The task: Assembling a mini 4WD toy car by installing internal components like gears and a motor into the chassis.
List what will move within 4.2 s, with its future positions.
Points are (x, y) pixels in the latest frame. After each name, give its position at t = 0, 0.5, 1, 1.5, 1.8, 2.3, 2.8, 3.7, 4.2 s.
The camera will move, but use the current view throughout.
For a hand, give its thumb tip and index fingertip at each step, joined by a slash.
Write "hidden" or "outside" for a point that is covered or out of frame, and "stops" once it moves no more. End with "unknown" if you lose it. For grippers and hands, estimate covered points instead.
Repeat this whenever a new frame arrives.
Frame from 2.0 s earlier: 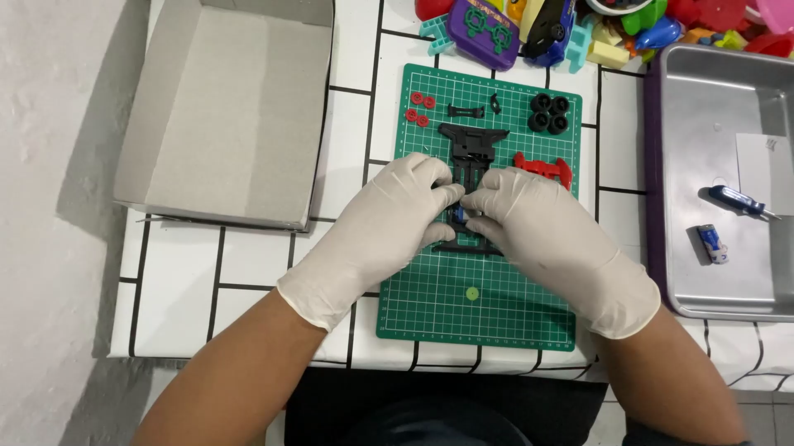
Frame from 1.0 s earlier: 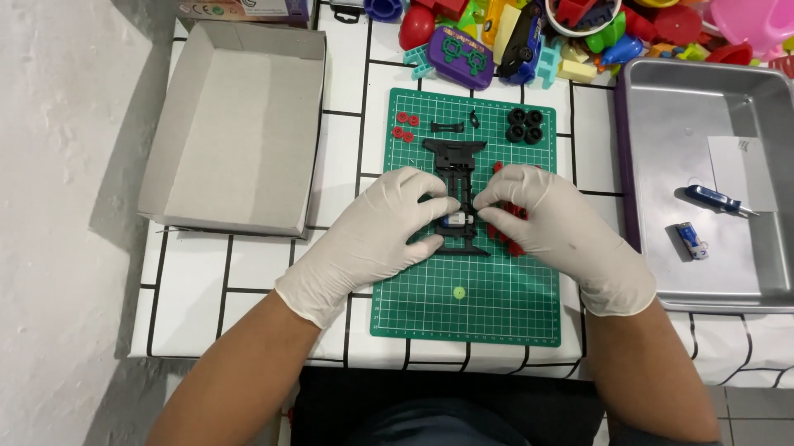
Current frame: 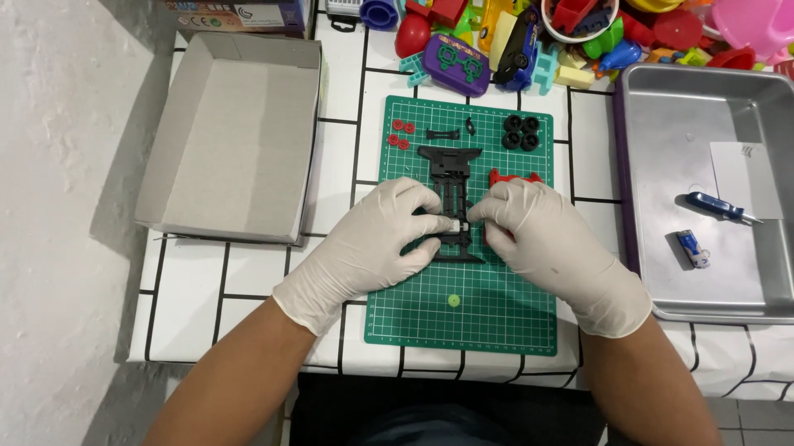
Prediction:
left hand: (438, 241)/(455, 229) (439, 242)/(456, 230) (392, 169)/(390, 163) (383, 185)/(367, 223) (397, 181)/(391, 171) (414, 217)/(407, 137) (402, 199)/(408, 196) (406, 259)/(393, 204) (403, 268)/(396, 203)
right hand: (495, 224)/(473, 220) (498, 227)/(467, 225) (492, 189)/(500, 189) (514, 183)/(539, 223) (496, 184)/(511, 128) (493, 182)/(538, 118) (659, 157)/(656, 114) (638, 149)/(633, 122) (631, 148)/(622, 125)

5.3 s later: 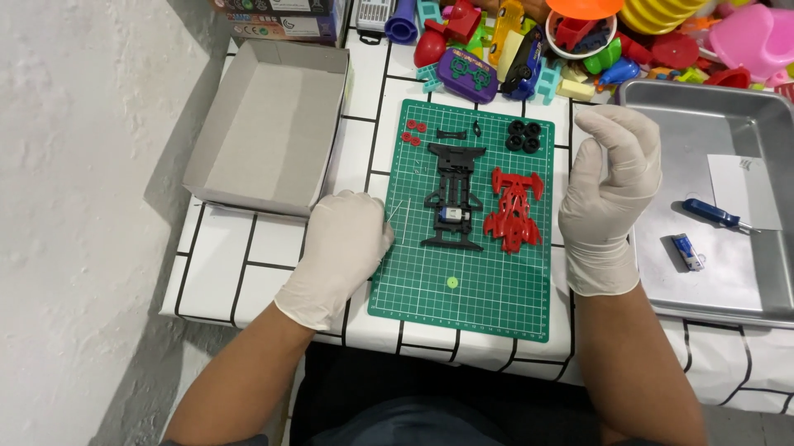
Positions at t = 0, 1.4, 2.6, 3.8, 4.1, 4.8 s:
thin metal axle: (392, 213) (604, 116) (511, 151) (472, 154) (471, 153) (471, 163)
black toy wheel: (514, 142) (519, 138) (461, 134) (462, 151) (461, 150) (461, 166)
left hand: (380, 223)/(366, 229) (519, 144)/(518, 133) (473, 145)/(474, 119) (457, 151)/(461, 145) (458, 156)/(456, 143) (464, 169)/(465, 152)
right hand: (597, 137)/(583, 116) (587, 122)/(589, 121) (511, 153)/(505, 146) (484, 171)/(476, 166) (487, 164)/(476, 159) (483, 172)/(475, 177)

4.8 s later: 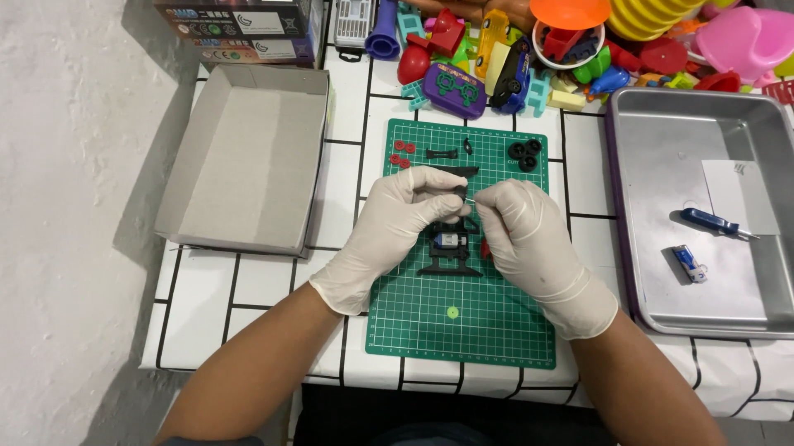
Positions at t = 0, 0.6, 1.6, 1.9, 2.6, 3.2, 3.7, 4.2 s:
black toy car chassis: (450, 230) (450, 230) (450, 230) (450, 230) (450, 221) (451, 215) (451, 169) (476, 197)
small silver and blue motor: (448, 239) (448, 239) (448, 239) (448, 239) (448, 239) (456, 237) (471, 178) (502, 199)
thin metal axle: (473, 202) hidden (555, 134) (558, 136) (557, 135) (542, 137) (528, 138) (535, 130)
black toy wheel: (459, 195) (451, 174) (543, 160) (547, 161) (547, 160) (551, 161) (530, 168) (539, 154)
left hand: (463, 201)/(463, 182) (458, 186)/(454, 153) (427, 171)/(438, 163) (433, 174)/(438, 169) (451, 198)/(455, 181) (439, 185)/(446, 153) (411, 158)/(384, 110) (427, 155)/(424, 140)
right hand: (483, 203)/(475, 208) (513, 181)/(513, 159) (538, 166)/(552, 149) (539, 166)/(554, 150) (541, 166)/(554, 149) (549, 165)/(561, 148) (528, 172)/(537, 157) (535, 158)/(545, 143)

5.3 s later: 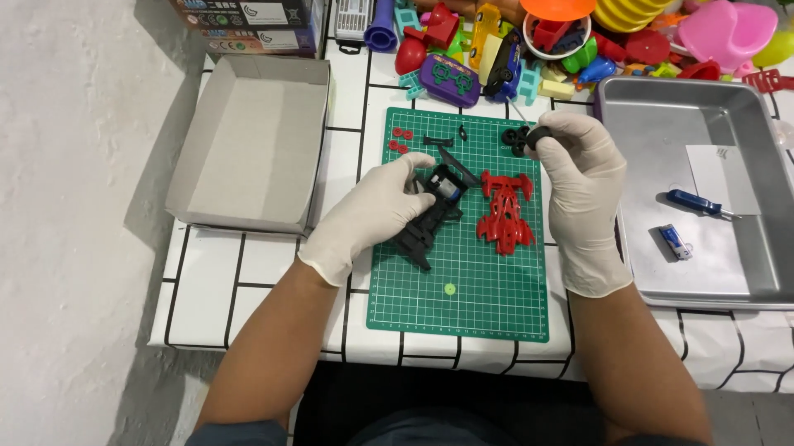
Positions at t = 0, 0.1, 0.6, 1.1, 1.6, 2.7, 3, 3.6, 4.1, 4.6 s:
black toy car chassis: (432, 208) (435, 208) (444, 222) (443, 215) (443, 215) (444, 218) (444, 218) (444, 218) (443, 207) (439, 210)
small silver and blue motor: (447, 188) (449, 188) (455, 203) (452, 200) (452, 200) (454, 199) (454, 199) (454, 199) (453, 189) (446, 191)
thin metal axle: (522, 116) (519, 117) (518, 121) (521, 120) (520, 112) (495, 213) (490, 212) (485, 206) (477, 190) (467, 194)
black toy wheel: (537, 138) (535, 138) (534, 140) (536, 138) (540, 133) (519, 219) (513, 219) (511, 216) (505, 203) (494, 206)
left hand: (430, 203)/(433, 165) (439, 209)/(441, 171) (440, 212)/(431, 202) (454, 296)/(450, 278) (461, 258)/(455, 260) (444, 178)/(439, 193) (441, 179)/(438, 194) (433, 179)/(434, 193) (433, 167)/(433, 178) (423, 175)/(426, 186)
right hand: (537, 137)/(545, 120) (533, 138)/(542, 122) (533, 139)/(540, 124) (536, 134)/(544, 119) (540, 131)/(545, 116) (510, 228)/(504, 214) (506, 229)/(503, 214) (507, 226)/(503, 213) (500, 212)/(496, 196) (487, 213)/(484, 199)

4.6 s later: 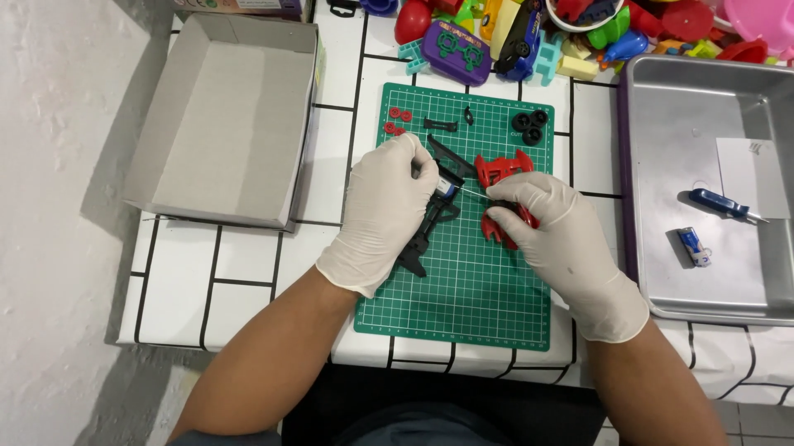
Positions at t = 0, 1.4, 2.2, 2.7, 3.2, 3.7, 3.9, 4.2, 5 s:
black toy car chassis: (437, 207) (438, 210) (438, 208) (451, 189) (465, 188) (465, 186) (465, 186) (469, 183) (454, 166)
small silver and blue motor: (445, 187) (447, 192) (447, 190) (464, 168) (479, 172) (478, 170) (478, 170) (482, 169) (459, 146)
thin metal axle: (469, 190) (471, 198) (472, 193) (491, 167) (493, 166) (492, 165) (492, 165) (497, 164) (475, 135)
black toy wheel: (499, 204) (497, 211) (500, 202) (525, 185) (527, 182) (525, 180) (527, 181) (530, 177) (515, 142)
red toy car body shell: (506, 198) (510, 208) (514, 210) stops
left hand: (420, 168)/(423, 181) (426, 169)/(427, 183) (428, 168)/(427, 181) (447, 146)/(443, 144) (464, 152)/(456, 145) (464, 148)/(455, 140) (465, 149)/(457, 140) (468, 154)/(460, 133) (438, 133)/(430, 102)
right hand: (491, 212)/(488, 196) (504, 191)/(502, 159) (495, 216)/(499, 195) (506, 189)/(518, 165) (512, 189)/(528, 168) (512, 190)/(530, 168) (511, 189)/(529, 168) (519, 185)/(536, 161) (508, 152)/(517, 123)

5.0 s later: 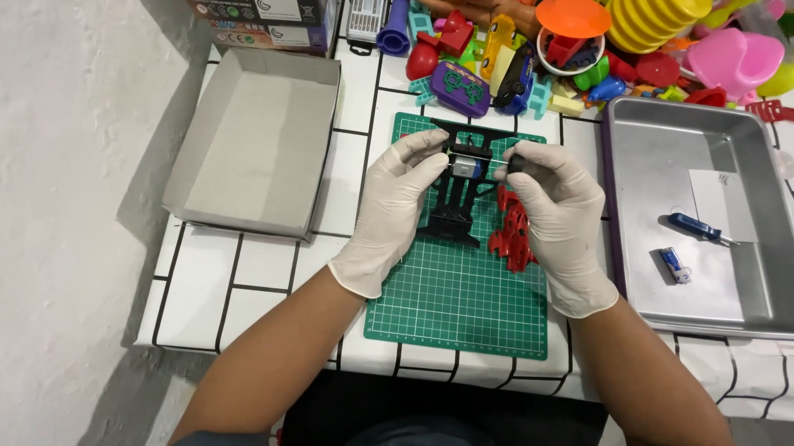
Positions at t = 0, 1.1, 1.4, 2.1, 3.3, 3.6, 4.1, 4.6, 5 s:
black toy car chassis: (462, 185) (473, 189) (471, 192) (477, 194) (479, 196) (451, 162) (495, 144) (519, 206) (500, 216)
small silver and blue motor: (466, 167) (478, 174) (476, 177) (486, 179) (484, 178) (444, 141) (475, 129) (499, 221) (478, 241)
thin metal axle: (480, 159) (487, 162) (486, 166) (489, 169) (477, 167) (441, 130) (468, 122) (491, 228) (474, 252)
black toy wheel: (515, 165) (523, 163) (522, 168) (524, 166) (513, 164) (469, 119) (487, 95) (475, 205) hidden
small light green gear: (448, 154) (457, 161) (456, 164) (465, 169) (464, 168) (425, 140) (456, 144) (505, 241) (487, 255)
left hand: (449, 155)/(442, 129) (458, 164)/(452, 143) (457, 166)/(451, 146) (465, 174)/(459, 153) (467, 171)/(456, 151) (421, 143)/(408, 126) (446, 153)/(437, 125) (437, 153)/(502, 193) (503, 231)/(504, 225)
right hand: (509, 174)/(517, 149) (516, 171)/(523, 146) (520, 175)/(527, 150) (523, 173)/(526, 150) (519, 176)/(535, 131) (482, 208)/(508, 141) (544, 165)/(563, 127) (560, 156)/(575, 125) (548, 149)/(540, 136)

